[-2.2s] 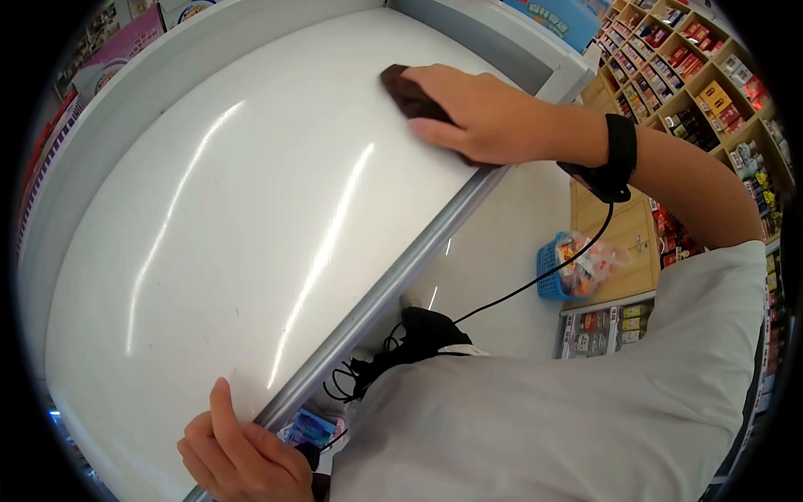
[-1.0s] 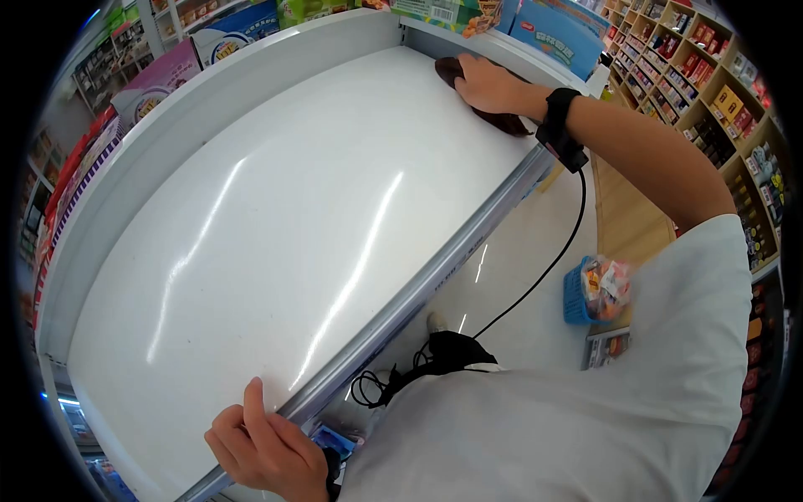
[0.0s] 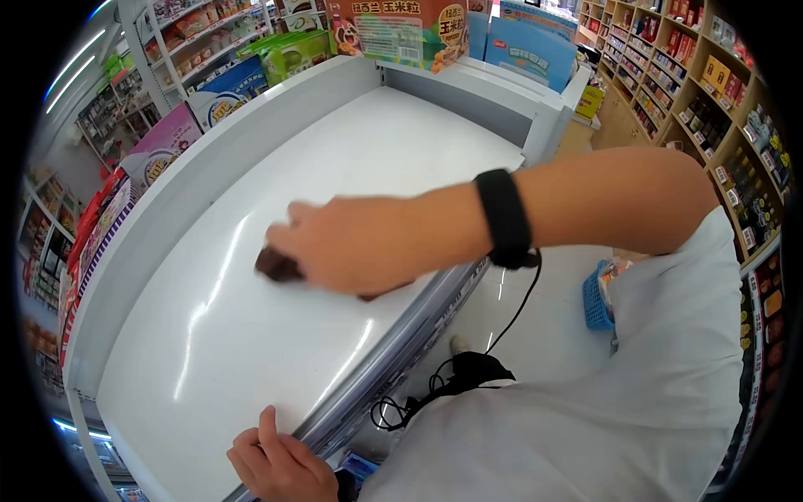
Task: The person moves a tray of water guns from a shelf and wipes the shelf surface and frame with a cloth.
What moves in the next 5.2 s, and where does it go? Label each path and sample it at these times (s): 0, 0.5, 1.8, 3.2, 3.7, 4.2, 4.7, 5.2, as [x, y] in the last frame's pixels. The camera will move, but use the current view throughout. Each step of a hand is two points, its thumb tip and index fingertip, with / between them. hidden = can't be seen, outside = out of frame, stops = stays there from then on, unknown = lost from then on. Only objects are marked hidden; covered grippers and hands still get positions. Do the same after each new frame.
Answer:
brown cleaning cloth: [291, 264] [448, 126] [401, 106] [324, 134] [386, 124] [372, 116] [274, 236] [289, 233]
right hand: [312, 269]/[294, 244] [443, 122]/[448, 106] [378, 99]/[381, 81] [297, 101]/[272, 87] [374, 118]/[368, 93] [352, 109]/[362, 102] [260, 235]/[236, 210] [263, 237]/[242, 211]

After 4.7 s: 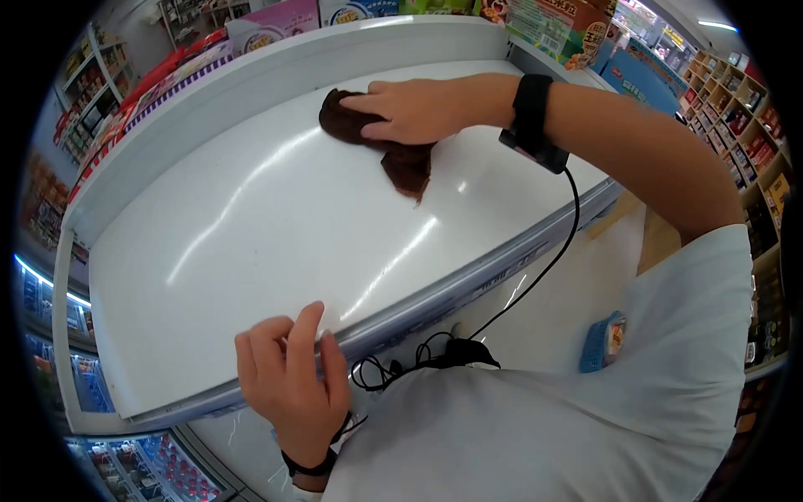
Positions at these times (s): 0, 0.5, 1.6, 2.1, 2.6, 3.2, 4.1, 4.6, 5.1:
brown cleaning cloth: [380, 138] [396, 142] [380, 136] [381, 139] [381, 138] [503, 88] [401, 173] [419, 133] [553, 148]
left hand: [313, 339]/[309, 308] outside outside outside unknown
right hand: [370, 130]/[349, 101] [374, 132]/[355, 104] [368, 127]/[352, 101] [371, 129]/[352, 102] [369, 124]/[352, 97] [495, 57]/[483, 34] [397, 161]/[410, 135] [400, 90]/[387, 64] [566, 160]/[545, 112]

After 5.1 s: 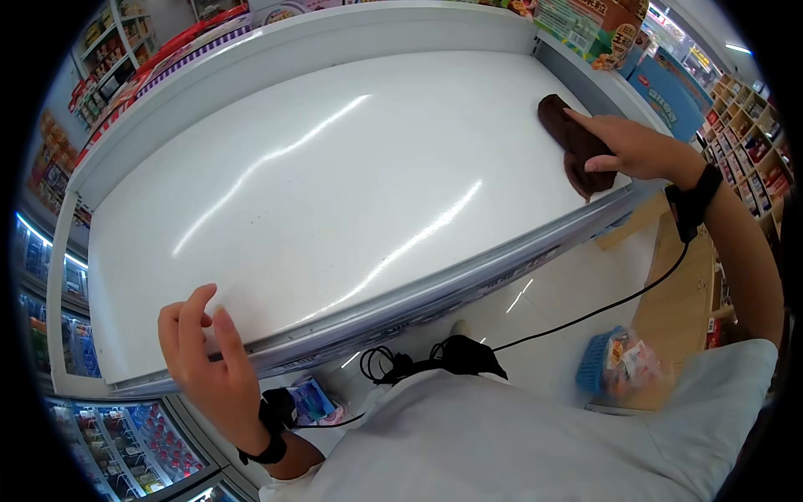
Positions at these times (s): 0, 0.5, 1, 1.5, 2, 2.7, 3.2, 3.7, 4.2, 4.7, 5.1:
brown cleaning cloth: [577, 147] [536, 171] [442, 203] [368, 232] [582, 137] [502, 87] [347, 105] [268, 135] [486, 127] [442, 175] [353, 237]
left hand: [214, 308]/[211, 292] [206, 306]/[205, 286] [211, 303]/[205, 281] [213, 305]/[212, 291] [218, 311]/[211, 293] [234, 321]/[218, 290] [241, 320]/[220, 293] [233, 318]/[223, 298] [235, 319]/[218, 298] [237, 319]/[218, 296] [235, 313]/[215, 292]
right hand: [589, 160]/[571, 109] [555, 221]/[532, 131] [472, 260]/[437, 167] [379, 213]/[378, 173] [597, 135]/[588, 103] [488, 77]/[491, 64] [335, 94]/[355, 78] [253, 116]/[254, 109] [496, 106]/[470, 78] [470, 231]/[443, 152] [390, 276]/[374, 231]

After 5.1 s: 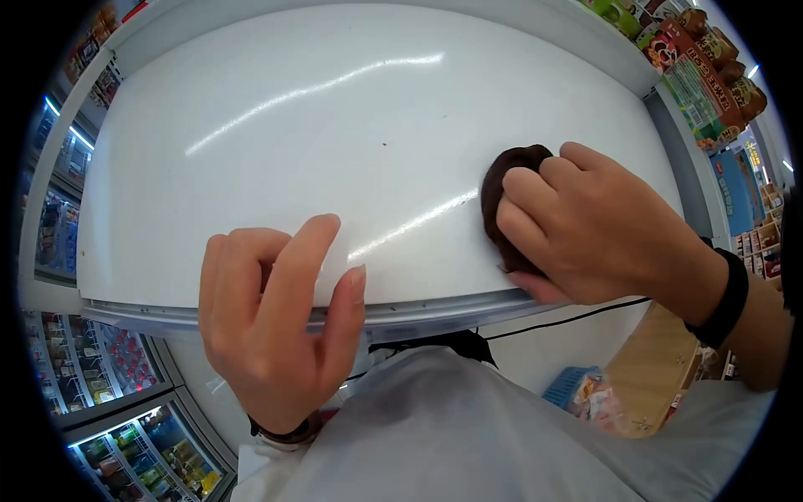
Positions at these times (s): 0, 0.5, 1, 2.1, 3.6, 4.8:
brown cleaning cloth: [507, 211] [267, 252] [600, 139] [397, 258] [622, 155] [522, 119]
left hand: [342, 260]/[325, 222] [257, 315]/[221, 203] [290, 348]/[194, 197] [301, 375]/[201, 185] [289, 358]/[203, 189] [322, 335]/[210, 192]
right hand: [529, 267]/[542, 217] [341, 267]/[343, 258] [617, 162]/[630, 144] [458, 274]/[412, 258] [642, 131]/[621, 103] [512, 140]/[508, 53]

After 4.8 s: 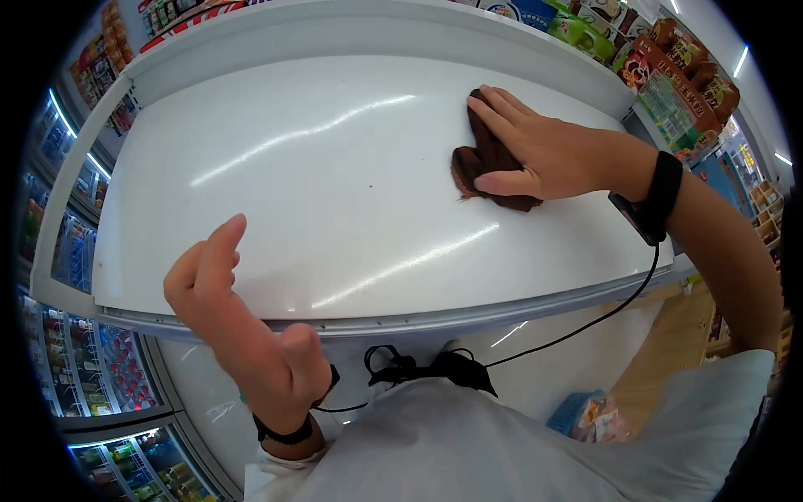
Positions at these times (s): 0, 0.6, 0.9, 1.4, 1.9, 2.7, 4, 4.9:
brown cleaning cloth: [492, 157] [410, 180] [410, 180] [410, 180] [410, 180] [447, 191] [527, 147] [217, 124]
left hand: [313, 316]/[236, 218] [322, 296]/[283, 234] [430, 315]/[424, 215] [456, 23]/outside outside [453, 211]/[464, 180] [537, 134]/[532, 117] [222, 125]/[230, 92]
right hand: [480, 177]/[478, 98] [587, 257]/[572, 151] [637, 287]/[644, 261] [641, 290]/[633, 272] stops

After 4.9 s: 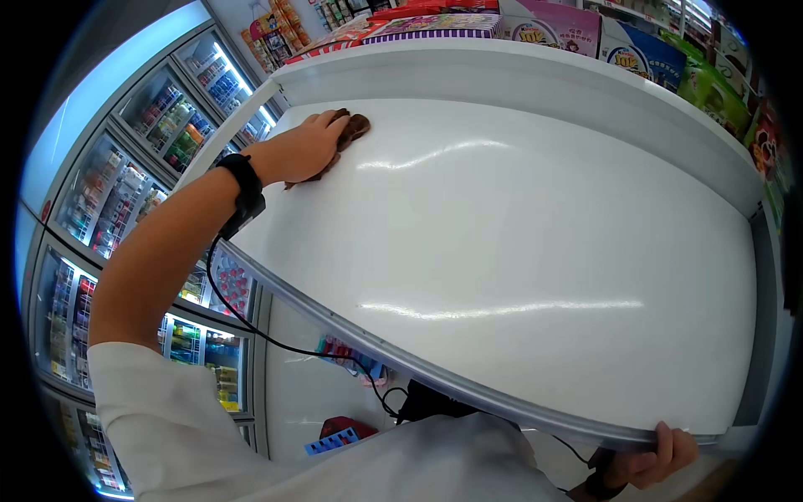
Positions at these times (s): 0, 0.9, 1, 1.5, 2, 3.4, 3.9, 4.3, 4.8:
brown cleaning cloth: [334, 141] [586, 166] [576, 159] [471, 120] [403, 106] [536, 243] [428, 210] [329, 151] [531, 250]
left hand: [331, 145]/[344, 118] [586, 185]/[597, 141] [569, 176]/[580, 136] [459, 132]/[476, 107] [393, 117]/[406, 95] [556, 281]/[587, 243] [427, 238]/[460, 205] [324, 161]/[335, 136] [492, 258]/[498, 235]
right hand: [654, 454]/[671, 422] [651, 455]/[666, 428] [652, 455]/[668, 427] [655, 455]/[672, 424] [680, 428]/[682, 394] [653, 454]/[670, 422] [656, 450]/[673, 417] [662, 441]/[676, 409] [659, 443]/[674, 412]

